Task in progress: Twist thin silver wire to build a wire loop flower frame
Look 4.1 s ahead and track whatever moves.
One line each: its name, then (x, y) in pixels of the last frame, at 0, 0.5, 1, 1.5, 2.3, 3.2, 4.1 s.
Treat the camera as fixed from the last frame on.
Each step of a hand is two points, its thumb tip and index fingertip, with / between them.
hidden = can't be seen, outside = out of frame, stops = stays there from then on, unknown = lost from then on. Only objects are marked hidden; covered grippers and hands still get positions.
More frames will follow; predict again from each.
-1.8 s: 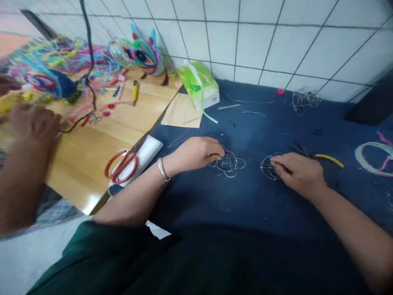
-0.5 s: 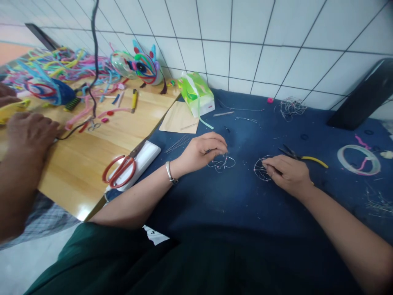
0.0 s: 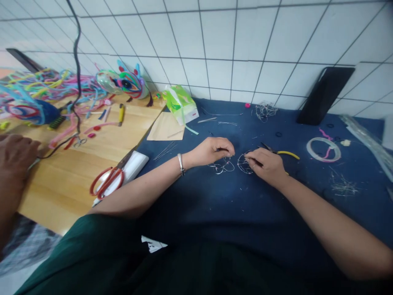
silver wire flower with petal loops: (222, 166) (233, 166) (231, 168) (232, 168) (232, 167) (230, 168) (229, 169)
left hand: (230, 153)/(234, 157) (237, 157)/(240, 159) (239, 160)/(245, 159) (240, 159)/(246, 155) (242, 157)/(245, 160) (238, 159)/(242, 159) (236, 159)/(241, 160)

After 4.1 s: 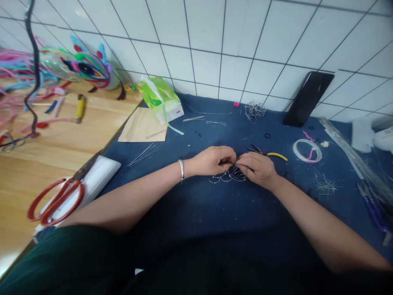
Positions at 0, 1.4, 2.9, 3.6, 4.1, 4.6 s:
right hand: (240, 166)/(236, 164) (241, 167)/(235, 166) (240, 168)/(232, 168) (241, 169)/(234, 167) (253, 168)/(236, 166) (249, 149)/(244, 147)

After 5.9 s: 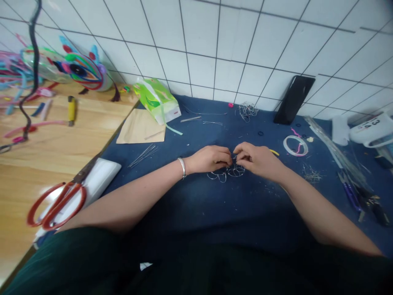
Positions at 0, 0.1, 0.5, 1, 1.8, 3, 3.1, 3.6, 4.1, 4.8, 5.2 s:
left hand: (228, 165)/(231, 167) (227, 165)/(231, 166) (226, 164)/(230, 165) (227, 166)/(225, 164) (229, 167)/(230, 167) (225, 166)/(227, 167) (225, 167)/(228, 167) (227, 167)/(228, 168) (227, 165)/(228, 168) (222, 163)/(224, 166) (223, 158)/(226, 160)
right hand: (241, 162)/(235, 156) (239, 163)/(232, 156) (237, 165)/(232, 156) (236, 165)/(229, 152) (237, 164)/(228, 153) (234, 164)/(223, 149) (233, 164)/(223, 150) (234, 164)/(223, 150) (233, 164)/(223, 151) (235, 164)/(224, 150) (235, 161)/(225, 150)

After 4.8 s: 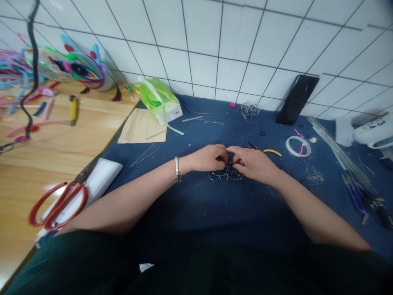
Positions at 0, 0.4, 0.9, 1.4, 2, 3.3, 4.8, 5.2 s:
silver wire flower with petal loops: (219, 175) (218, 170) (218, 167) (219, 170) (220, 169) (227, 151) (218, 141) (224, 162)
round silver wire cage: (234, 172) (233, 168) (231, 165) (232, 163) (232, 163) (237, 156) (232, 156) (235, 159)
left hand: (224, 164)/(225, 167) (225, 159)/(228, 161) (229, 151)/(226, 152) (231, 156)/(231, 159) (234, 154)/(234, 157) (231, 156)/(231, 158) (228, 158)/(229, 158) (229, 158)/(229, 157)
right hand: (237, 165)/(226, 151) (237, 162)/(227, 150) (239, 162)/(228, 148) (242, 158)/(233, 146) (240, 155)/(236, 147) (243, 159)/(238, 154) (239, 160)/(235, 156) (239, 159)/(234, 153)

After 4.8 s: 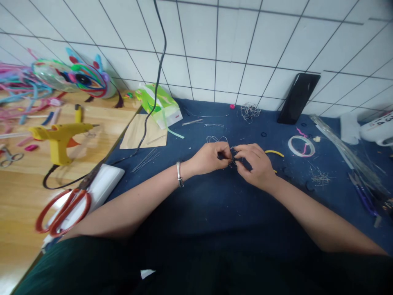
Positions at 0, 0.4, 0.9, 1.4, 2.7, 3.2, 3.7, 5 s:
silver wire flower with petal loops: (217, 143) (224, 165) (230, 168) (231, 168) (226, 172) (240, 185) (235, 175) (234, 174)
round silver wire cage: (232, 159) (235, 162) (238, 164) (240, 167) (241, 183) (261, 179) (253, 180) (237, 172)
left hand: (228, 161)/(229, 161) (229, 161)/(229, 160) (232, 162)/(231, 159) (233, 160)/(231, 159) (234, 157)/(230, 161) (236, 160)/(231, 164) (233, 161)/(234, 164) (232, 158)/(228, 161)
right hand: (240, 162)/(235, 159) (240, 161)/(234, 155) (240, 160)/(237, 162) (241, 159)/(239, 162) (240, 161)/(236, 164) (241, 163)/(240, 165) stops

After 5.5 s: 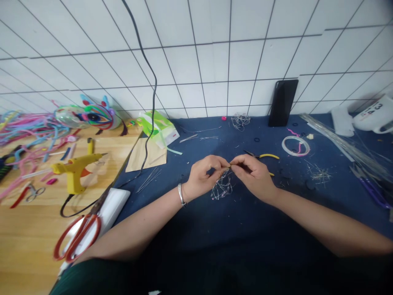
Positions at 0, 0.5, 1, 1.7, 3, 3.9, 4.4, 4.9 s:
silver wire flower with petal loops: (219, 188) (218, 189) (220, 189) (224, 188) (224, 181) (219, 183) stops
left hand: (225, 170)/(218, 172) (225, 172)/(217, 175) (224, 172)/(222, 173) (226, 171)/(226, 172) (229, 167)/(221, 166) (227, 169)/(229, 169) stops
right hand: (234, 167)/(231, 166) (234, 170)/(230, 171) (235, 176)/(229, 173) (239, 173)/(237, 177) (234, 171)/(233, 172) stops

